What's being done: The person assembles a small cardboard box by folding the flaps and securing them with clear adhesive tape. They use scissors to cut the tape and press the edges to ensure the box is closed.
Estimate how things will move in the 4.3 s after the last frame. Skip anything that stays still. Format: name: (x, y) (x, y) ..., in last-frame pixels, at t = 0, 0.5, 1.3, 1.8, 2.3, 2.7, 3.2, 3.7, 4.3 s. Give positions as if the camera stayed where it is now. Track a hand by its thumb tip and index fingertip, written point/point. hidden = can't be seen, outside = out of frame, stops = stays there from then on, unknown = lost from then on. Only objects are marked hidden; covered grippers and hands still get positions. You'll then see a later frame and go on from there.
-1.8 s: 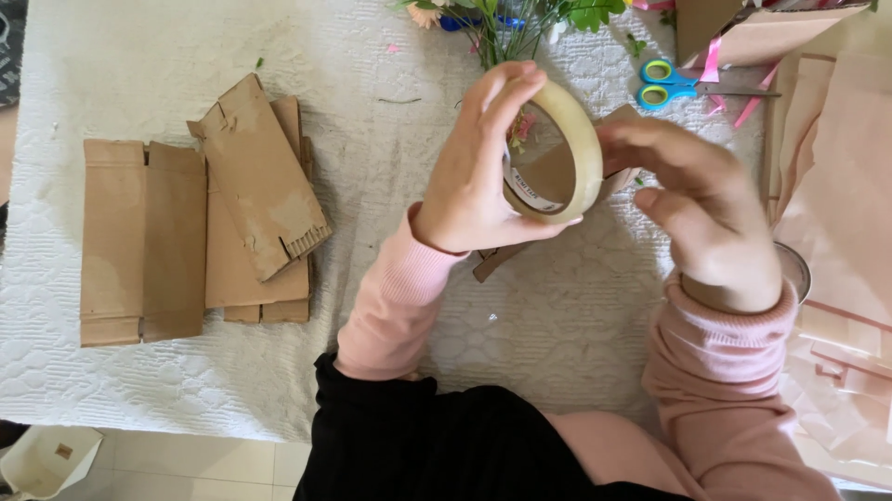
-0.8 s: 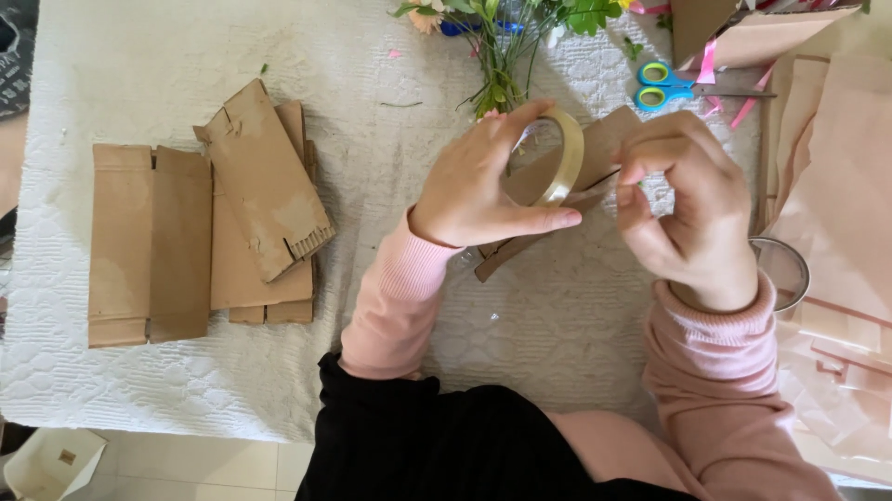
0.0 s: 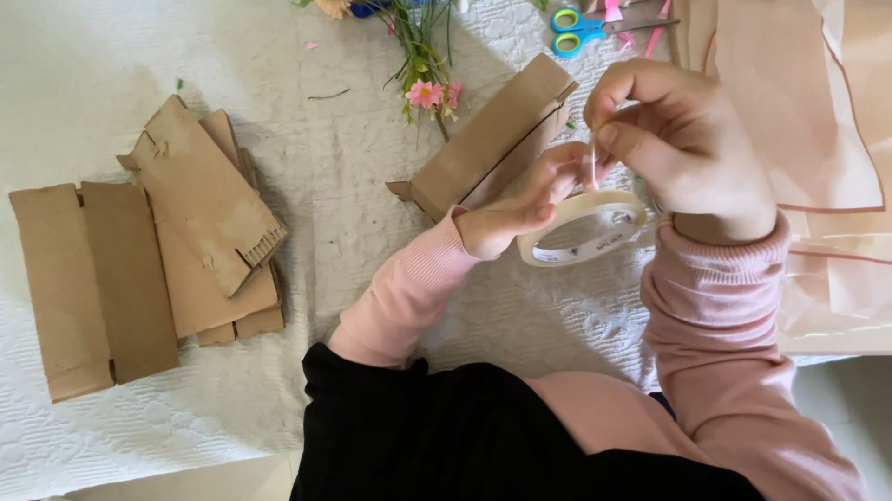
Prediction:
roll of clear tape: (581, 230) (545, 218) hidden hidden (460, 182) hidden hidden hidden hidden
blue-handled scissors: (599, 29) (599, 29) (604, 27) (607, 58) (611, 92) (686, 52) (566, 123) (542, 221) (528, 195)
left hand: (552, 209)/(595, 155) (559, 170)/(581, 176) (544, 147)/(554, 155) (538, 152)/(550, 154) (506, 167)/(513, 163) (469, 171)/(480, 176) (441, 174)/(451, 185) (450, 214)/(465, 221) (442, 199)/(455, 211)
right hand: (595, 127)/(602, 133) (596, 125)/(603, 132) (572, 45)/(557, 23) (575, 62)/(575, 68) (597, 100)/(619, 43) (674, 112)/outside (586, 192)/(557, 96) (588, 292)/(524, 213) (564, 257)/(517, 189)

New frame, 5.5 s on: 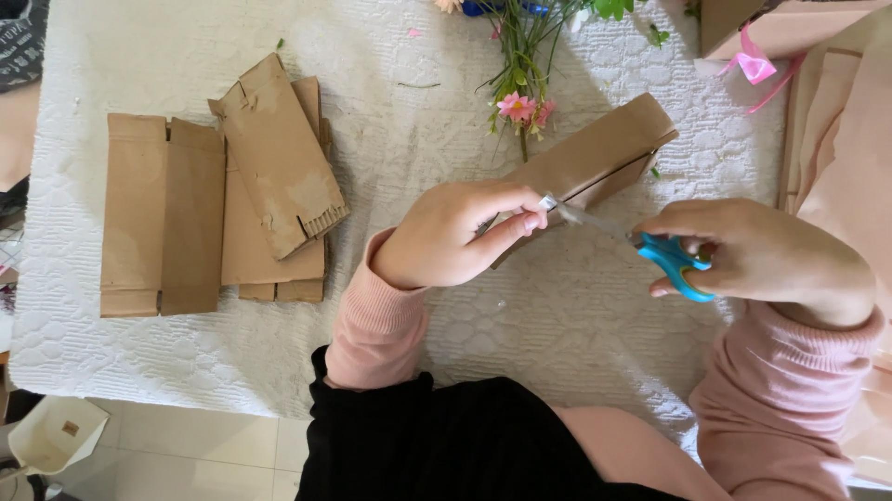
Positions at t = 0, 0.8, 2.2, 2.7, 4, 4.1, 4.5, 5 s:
roll of clear tape: (488, 223) (491, 222) (497, 226) hidden (587, 171) (577, 161) (555, 257) (553, 257)
blue-handled scissors: (637, 242) (562, 272) (559, 281) stops
left hand: (533, 219)/(540, 225) (535, 217)/(541, 223) (538, 223)/(542, 232) (552, 236)/(554, 232) (585, 187)/(604, 163) (566, 182)/(587, 155) (573, 189)/(578, 219) (571, 267)/(608, 205)
right hand: (660, 296)/(635, 250) (588, 300)/(574, 261) (572, 224)/(570, 187) (571, 217)/(575, 201) (581, 193)/(583, 191) (605, 180)/(603, 173) (633, 147)/(636, 151) (652, 128)/(658, 133)

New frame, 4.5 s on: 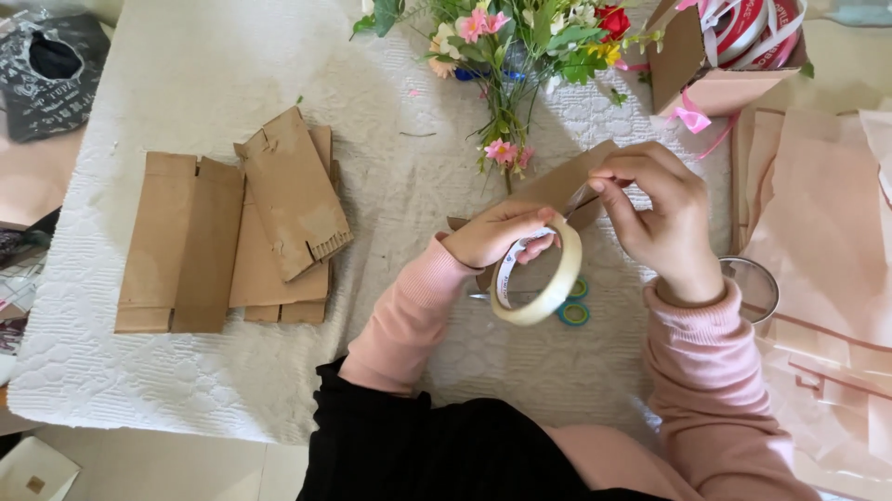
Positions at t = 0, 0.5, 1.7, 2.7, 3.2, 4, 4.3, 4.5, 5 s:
roll of clear tape: (537, 269) (535, 269) (473, 320) (433, 297) (458, 313) (493, 288) (494, 267) (491, 268) (492, 275)
small cardboard box: (546, 199) (546, 199) (546, 199) (548, 209) (567, 228) (559, 246) (551, 251) (549, 257) (548, 265)
left hand: (550, 212)/(556, 238) (551, 277)/(583, 228) (497, 259)/(518, 277) (443, 243)/(472, 265) (464, 241)/(506, 257) (510, 245)/(553, 248) (499, 216)/(537, 218) (498, 207)/(536, 220) (496, 221)/(534, 231)
right hand: (594, 171)/(597, 174) (609, 156)/(613, 160) (516, 242)/(512, 230) (527, 260)/(501, 191) (598, 276)/(593, 164) (585, 302)/(571, 236) (586, 299)/(565, 252) (584, 313)/(558, 261) (575, 307)/(555, 280)

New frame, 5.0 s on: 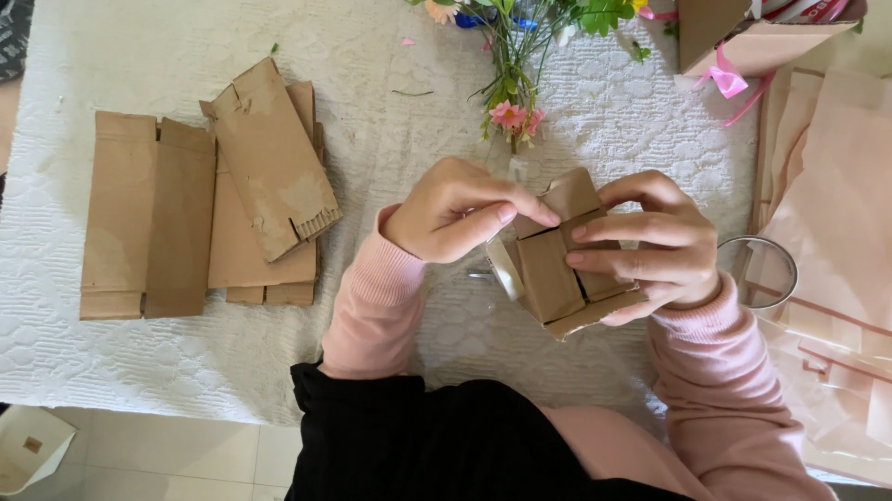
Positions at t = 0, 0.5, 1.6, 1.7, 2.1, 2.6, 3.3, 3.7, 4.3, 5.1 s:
roll of clear tape: (505, 267) (485, 308) (520, 237) (527, 226) (514, 241) (503, 245) (500, 247) (501, 250) (491, 269) (502, 321)
small cardboard box: (569, 257) (570, 248) (572, 170) (570, 161) (566, 162) (566, 180) (564, 184) (566, 184) (565, 210) (578, 253)
left hand: (511, 207)/(554, 217) (505, 260)/(544, 277) (506, 158)/(558, 144) (505, 155)/(554, 138) (509, 162)/(559, 155) (513, 193)/(557, 190) (509, 198)/(552, 193) (512, 198)/(554, 195) (511, 224)/(560, 217) (538, 285)/(551, 293)
right hand: (596, 303)/(574, 271) (590, 301)/(599, 256) (544, 218)/(612, 126) (544, 209)/(598, 139) (533, 222)/(627, 115) (537, 237)/(582, 175) (538, 236)/(576, 179) (538, 240)/(572, 174) (558, 273)/(581, 174) (560, 281)/(559, 224)

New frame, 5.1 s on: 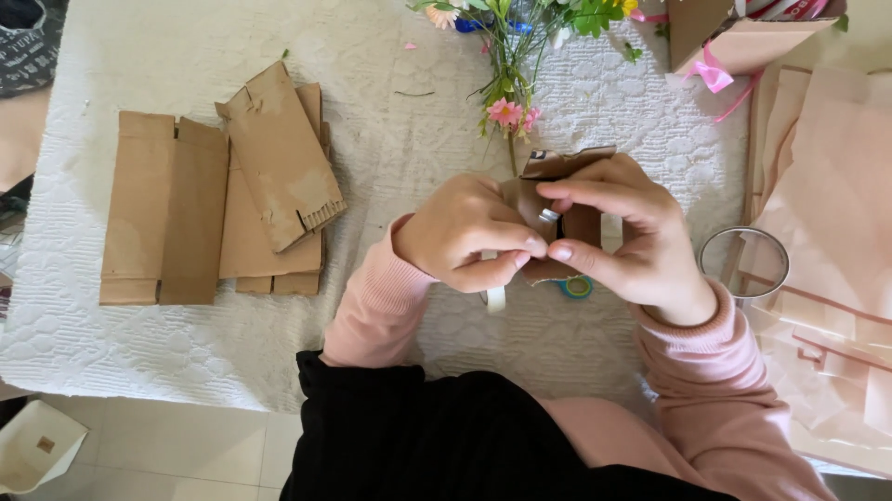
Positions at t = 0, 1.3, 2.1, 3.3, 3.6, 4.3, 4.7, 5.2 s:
roll of clear tape: (493, 285) (505, 210) (438, 186) (458, 208) (456, 197) (439, 204) (442, 204) (443, 192)
small cardboard box: (564, 218) (561, 165) (561, 165) (518, 202) (513, 190) (515, 192) (511, 194) (517, 187)
left hand: (527, 249)/(540, 259) (530, 195)/(530, 150) (472, 220)/(482, 123) (504, 213)/(490, 159) (491, 185)/(478, 149) (475, 177)/(472, 166) (482, 224)/(456, 162) (470, 233)/(458, 159)
right hand: (548, 247)/(546, 193) (629, 171)/(623, 167) (635, 197)/(632, 191) (543, 225)/(630, 168) (538, 218)/(620, 160) (546, 219)/(614, 147) (540, 218)/(616, 156) (546, 210)/(622, 155)

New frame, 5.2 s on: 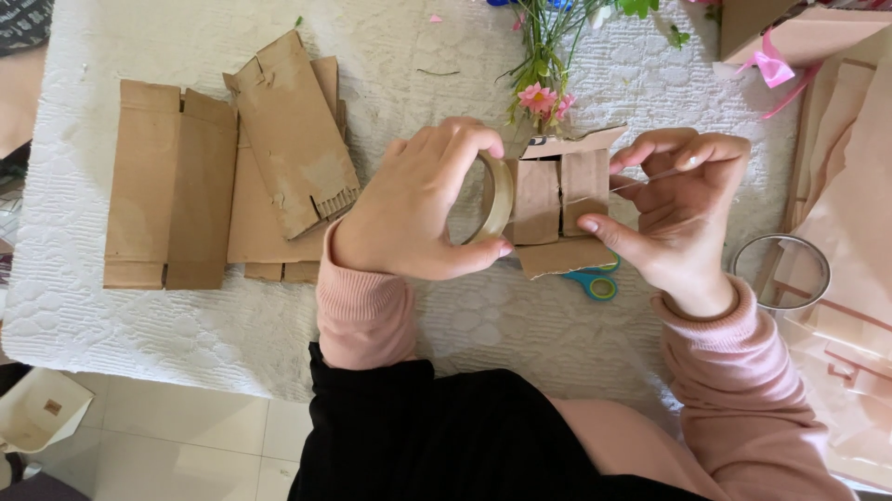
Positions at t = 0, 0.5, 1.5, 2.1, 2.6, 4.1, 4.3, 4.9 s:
roll of clear tape: (477, 199) (470, 180) (451, 178) (466, 171) (472, 171) hidden hidden hidden
small cardboard box: (560, 199) (559, 195) (546, 188) (556, 178) (563, 178) (553, 212) stops
left hand: (503, 245)/(495, 163) (499, 215)/(486, 141) (477, 189)/(486, 146) (497, 174)/(493, 142) (506, 174)/(499, 143) (550, 252)/(530, 168) (534, 226)/(528, 174) (542, 217)/(525, 183)
right hand: (588, 223)/(683, 171) (585, 223)/(691, 173) (619, 153)/(624, 164) (601, 151)/(598, 158) (606, 147)/(606, 129) (552, 235)/(573, 209) (556, 223)/(579, 203) (549, 230)/(582, 203)

